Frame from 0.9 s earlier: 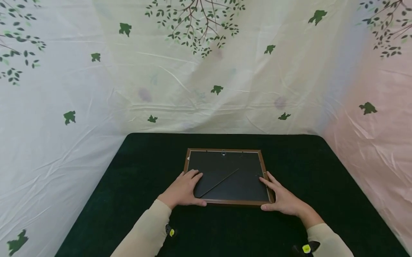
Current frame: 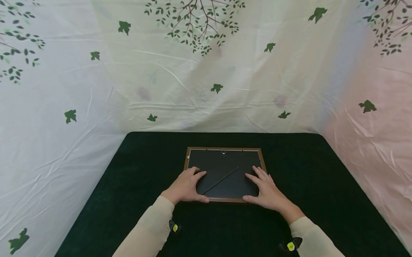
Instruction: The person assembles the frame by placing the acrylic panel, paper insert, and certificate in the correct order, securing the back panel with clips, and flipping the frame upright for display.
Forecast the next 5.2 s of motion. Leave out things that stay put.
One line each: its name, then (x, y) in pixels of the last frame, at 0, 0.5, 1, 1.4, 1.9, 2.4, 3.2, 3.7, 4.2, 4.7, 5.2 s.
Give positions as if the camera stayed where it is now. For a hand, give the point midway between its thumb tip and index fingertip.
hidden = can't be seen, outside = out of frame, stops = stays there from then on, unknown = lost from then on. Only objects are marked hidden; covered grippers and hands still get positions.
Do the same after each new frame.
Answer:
right hand: (245, 185) (247, 184) (258, 183) (266, 185) (266, 188) (266, 189) (265, 189) (268, 178) (261, 166) stops

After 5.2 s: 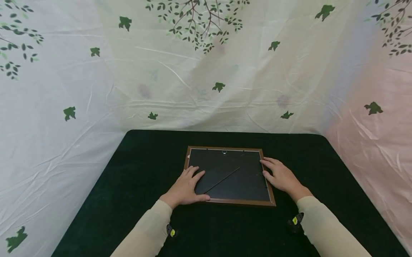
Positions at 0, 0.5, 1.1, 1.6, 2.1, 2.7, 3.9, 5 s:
wooden picture frame with black back panel: (227, 174) (227, 174) (227, 174) (227, 174) (227, 174) (227, 174) (223, 182) (221, 183)
right hand: (262, 166) (262, 166) (249, 156) (246, 154) (245, 154) (246, 154) (250, 160) (250, 167)

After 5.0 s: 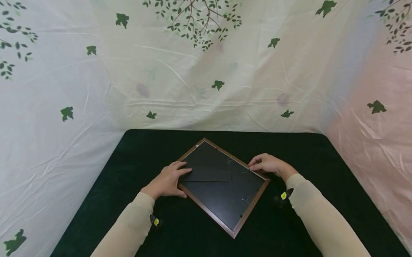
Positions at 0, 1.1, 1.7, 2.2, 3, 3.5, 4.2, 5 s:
wooden picture frame with black back panel: (220, 183) (220, 183) (220, 183) (220, 184) (217, 172) (221, 168) stops
right hand: (250, 167) (250, 169) (250, 169) (267, 179) (255, 180) (261, 164) (236, 171) (225, 157)

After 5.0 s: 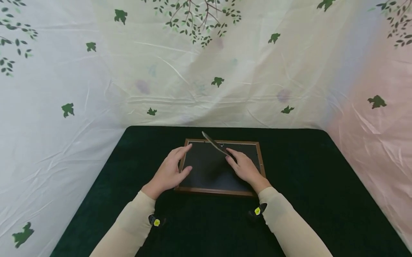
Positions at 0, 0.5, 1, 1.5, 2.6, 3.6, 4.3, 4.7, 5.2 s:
left hand: (192, 157) (193, 173) (193, 172) (181, 181) (184, 181) (185, 177) (189, 155) stops

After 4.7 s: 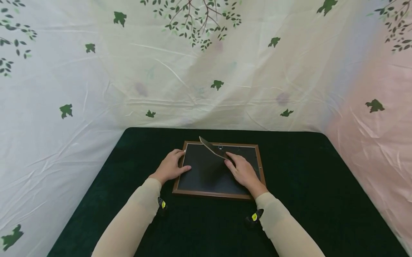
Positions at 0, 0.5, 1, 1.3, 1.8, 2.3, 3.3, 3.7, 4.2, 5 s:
left hand: (189, 159) (189, 159) (190, 161) (190, 161) (182, 160) (176, 163) (203, 147) (204, 150) (204, 152) (205, 153)

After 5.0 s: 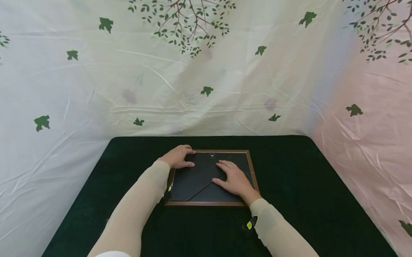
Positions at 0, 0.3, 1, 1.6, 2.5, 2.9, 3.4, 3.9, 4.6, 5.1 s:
wooden picture frame with black back panel: (212, 177) (212, 177) (212, 177) (213, 176) (213, 173) (211, 163) (212, 155) (214, 151) stops
left hand: (196, 159) (196, 159) (181, 159) (180, 172) (185, 178) (181, 166) (179, 162) (179, 161) (182, 164) (183, 164)
right hand: (215, 171) (215, 171) (216, 168) (251, 164) (243, 170) (244, 165) (247, 158) (249, 151) (247, 151) (249, 140)

